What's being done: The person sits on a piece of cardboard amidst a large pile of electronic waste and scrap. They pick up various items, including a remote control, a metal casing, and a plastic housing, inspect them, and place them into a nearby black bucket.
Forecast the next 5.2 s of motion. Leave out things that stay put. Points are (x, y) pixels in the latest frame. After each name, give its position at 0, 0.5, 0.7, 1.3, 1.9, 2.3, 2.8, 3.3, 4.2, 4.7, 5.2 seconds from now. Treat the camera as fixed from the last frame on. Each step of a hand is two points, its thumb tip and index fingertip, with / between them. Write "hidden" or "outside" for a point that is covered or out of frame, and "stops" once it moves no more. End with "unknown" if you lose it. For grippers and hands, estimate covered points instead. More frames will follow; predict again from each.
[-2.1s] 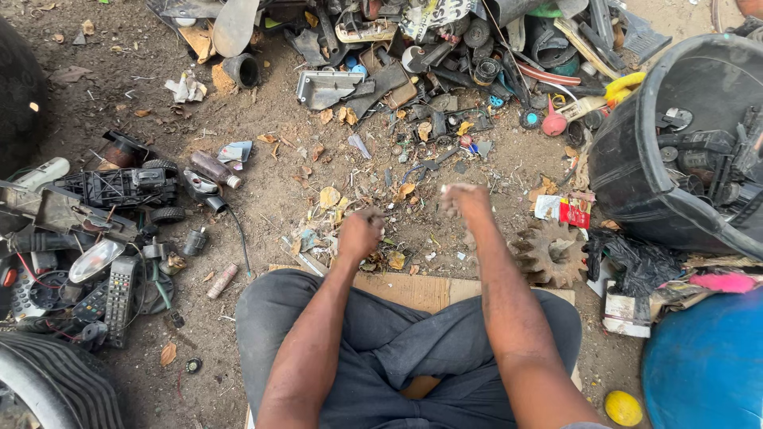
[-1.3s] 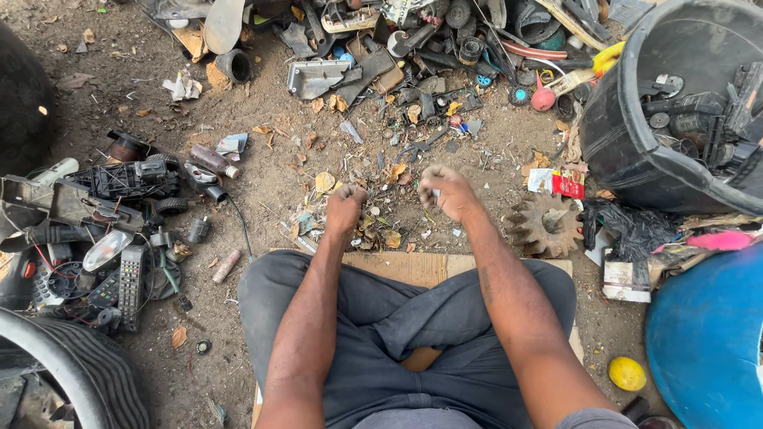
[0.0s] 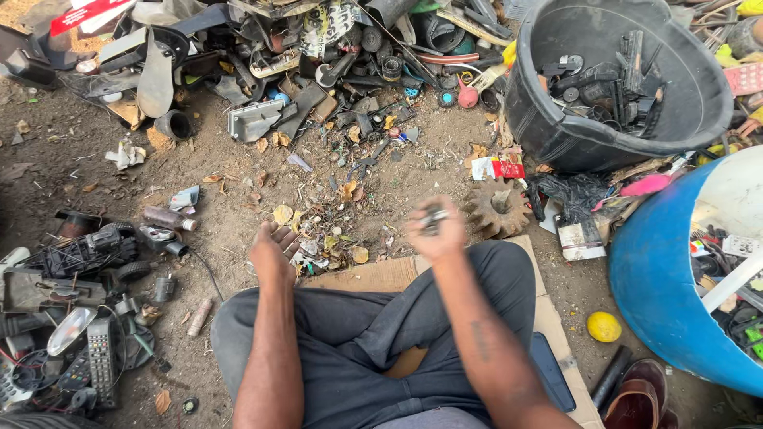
long black plastic casing: hidden hidden hidden hidden hidden hidden (367, 99) (356, 100) (415, 154) (481, 179) (322, 228)
thin dark blade-like strip: (376, 153) (376, 153) (376, 153) (376, 153) (376, 153) (376, 153) (342, 180) (303, 211) (305, 194) (322, 191) (344, 209)
left hand: (267, 221)/(277, 219) (295, 212)/(300, 208) (278, 211)/(282, 208) (256, 204)/(258, 199) (234, 209)/(234, 204) (244, 205)/(244, 201) (297, 203)/(304, 205) (296, 215)/(292, 207) (304, 212)/(300, 202) (320, 209)/(316, 193) (332, 209)/(332, 211)
right hand: (439, 198)/(435, 207) (693, 183)/(673, 183) (399, 191)/(404, 184) (342, 208)/(360, 190) (340, 223)/(366, 210) (314, 211)/(310, 202) (327, 202)/(321, 203) (387, 117)/(363, 101) (430, 159)/(432, 147) (497, 185)/(501, 176) (348, 237)/(348, 219)

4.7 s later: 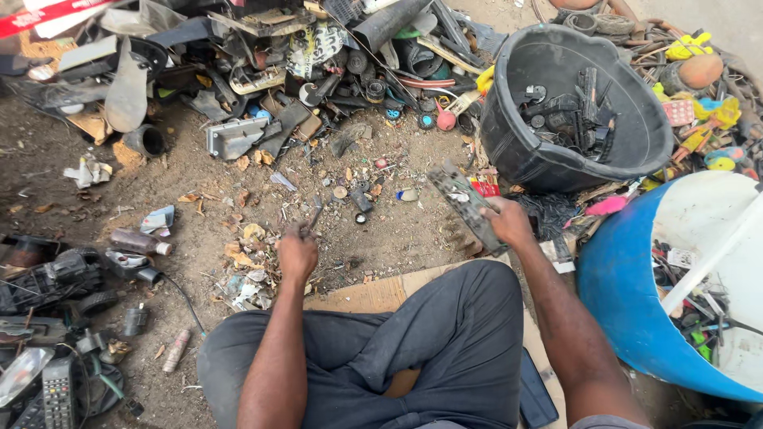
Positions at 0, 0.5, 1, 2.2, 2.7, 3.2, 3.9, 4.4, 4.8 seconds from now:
long black plastic casing: (467, 207) (316, 258) (340, 266) (283, 250) (326, 268) (324, 273) (327, 280) (301, 249) (298, 252)
thin dark blade-like strip: (312, 220) (337, 238) stops
green wire: hidden hidden hidden hidden (336, 279) (334, 281) (339, 281) (319, 264) (314, 263)
left hand: (310, 238)/(305, 222) (324, 238)/(322, 240) (365, 276)/(347, 239) (279, 224)/(276, 227) (329, 248)/(339, 256) (315, 241)/(341, 252) (320, 244)/(345, 257) (288, 226)/(304, 230) (288, 228)/(300, 235)
right hand: (482, 212)/(485, 204) (340, 265)/(338, 248) (343, 244)/(344, 216) (336, 270)/(346, 285) (356, 230)/(345, 228) (355, 237)/(347, 227) (349, 244)/(342, 242) (330, 264)/(333, 263) (326, 278)/(338, 275)

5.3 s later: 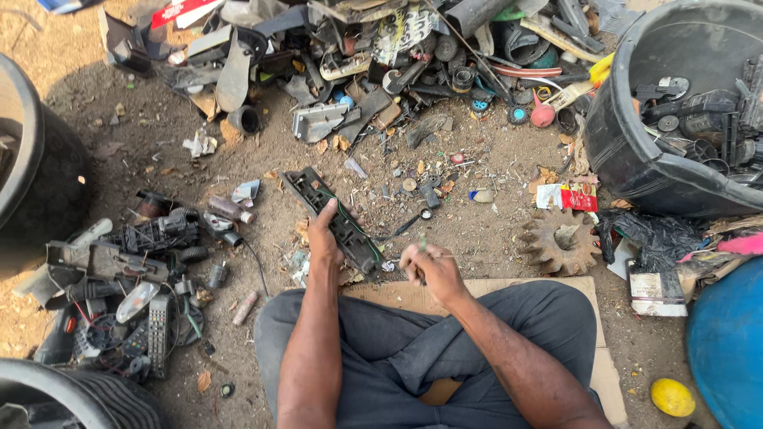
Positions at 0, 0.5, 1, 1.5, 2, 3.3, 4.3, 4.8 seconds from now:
long black plastic casing: (334, 222) (379, 237) (376, 236) (369, 238) (390, 249) (386, 244) (328, 228) (414, 252)
green wire: (360, 232) (394, 259) (396, 264) (408, 244) (413, 237) (411, 243) (383, 249) hidden
left hand: (336, 201)/(337, 192) (383, 216)/(387, 221) (382, 214)/(385, 223) (374, 216)/(382, 228) (404, 228)/(408, 241) (400, 223)/(399, 223) (310, 214)/(316, 213) (382, 222)/(394, 222)
right hand: (416, 251)/(413, 265) (392, 250)/(395, 247) (402, 242)/(398, 247) (437, 219)/(429, 230) (406, 244)/(408, 243) (411, 248)/(406, 250) unknown

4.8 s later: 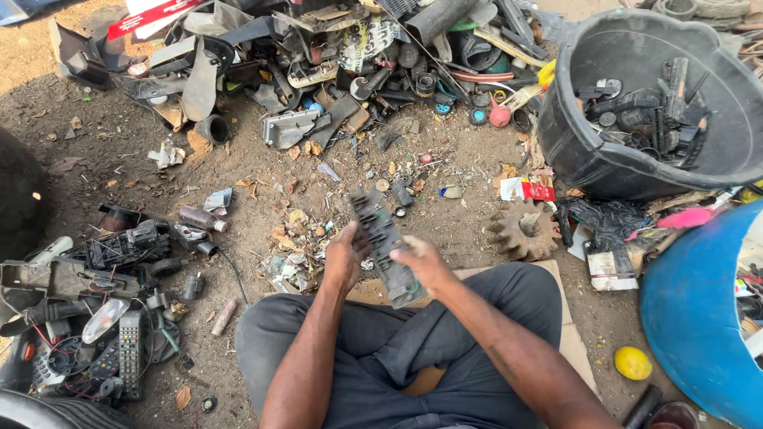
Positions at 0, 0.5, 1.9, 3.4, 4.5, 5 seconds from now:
long black plastic casing: (384, 248) (661, 123) stops
small black plastic block: (402, 194) (402, 194) (339, 233) (348, 230) stops
pale plastic shard: (453, 192) (453, 192) (453, 192) (453, 192) (432, 176) (421, 153)
left hand: (351, 222)/(363, 222) (345, 214)/(351, 215) (334, 220)/(340, 222) (342, 215)/(351, 220) (344, 215)/(355, 219) (333, 209)/(351, 214)
right hand: (394, 252)/(399, 235) (405, 210)/(405, 184) (381, 185)/(372, 170) (407, 186)/(411, 185) (425, 184)/(432, 174) (428, 156)/(430, 157)

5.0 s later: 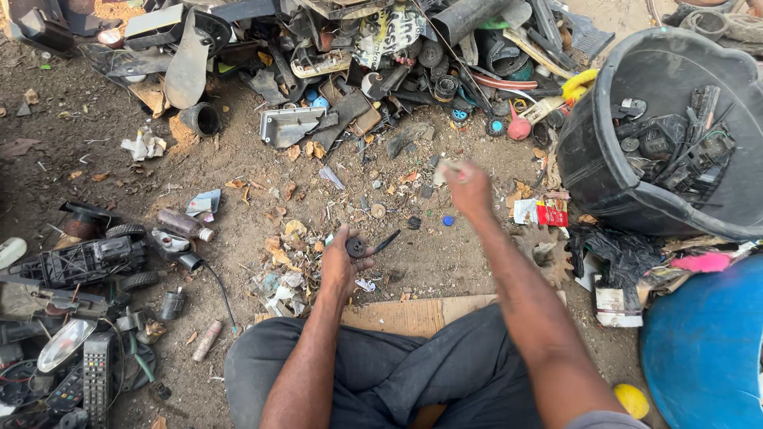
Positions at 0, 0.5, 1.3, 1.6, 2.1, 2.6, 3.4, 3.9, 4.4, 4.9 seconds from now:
thin dark blade-like strip: (386, 241) (386, 241) (373, 247) (368, 249) (386, 259) (442, 265) hidden hidden hidden hidden
small black plastic block: (355, 247) (372, 258) (341, 252) (341, 249) (363, 256) hidden hidden hidden hidden hidden
left hand: (342, 226)/(360, 230) (368, 237)/(375, 234) (330, 233)/(340, 233) (334, 233)/(342, 234) (357, 237)/(367, 249) (315, 232)/(330, 232) (371, 244)/(369, 239) (367, 240)/(366, 238) (363, 238)/(362, 235) (357, 236)/(357, 232)
right hand: (448, 174)/(449, 174) (707, 290)/(742, 282) (385, 257)/(372, 244) (385, 246)/(378, 243) (387, 244)/(382, 248) (446, 253)/(441, 260) outside (639, 172)/(679, 155) (384, 223)/(396, 199) (380, 218)/(394, 200)

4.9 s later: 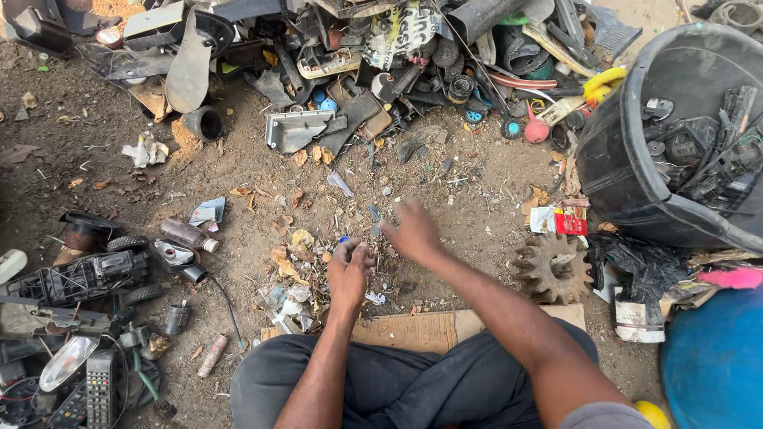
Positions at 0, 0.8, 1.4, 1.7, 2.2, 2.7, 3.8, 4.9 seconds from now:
handful of small screws and metal bits: hidden hidden (364, 258) (353, 260) (359, 262) (353, 262) (379, 270) hidden
left hand: (362, 246)/(362, 241) (364, 240)/(360, 236) (357, 240)/(364, 240) (356, 241)/(360, 244) (358, 243)/(361, 247) (355, 247)/(358, 249) (339, 244)/(373, 243) (404, 292)/(409, 271)
right hand: (386, 225)/(400, 206) (443, 235)/(434, 219) (408, 220)/(406, 223) (408, 240)/(407, 236) (419, 228)/(416, 227) (473, 206)/(476, 189) (390, 252)/(379, 256) (673, 367)/(695, 357)

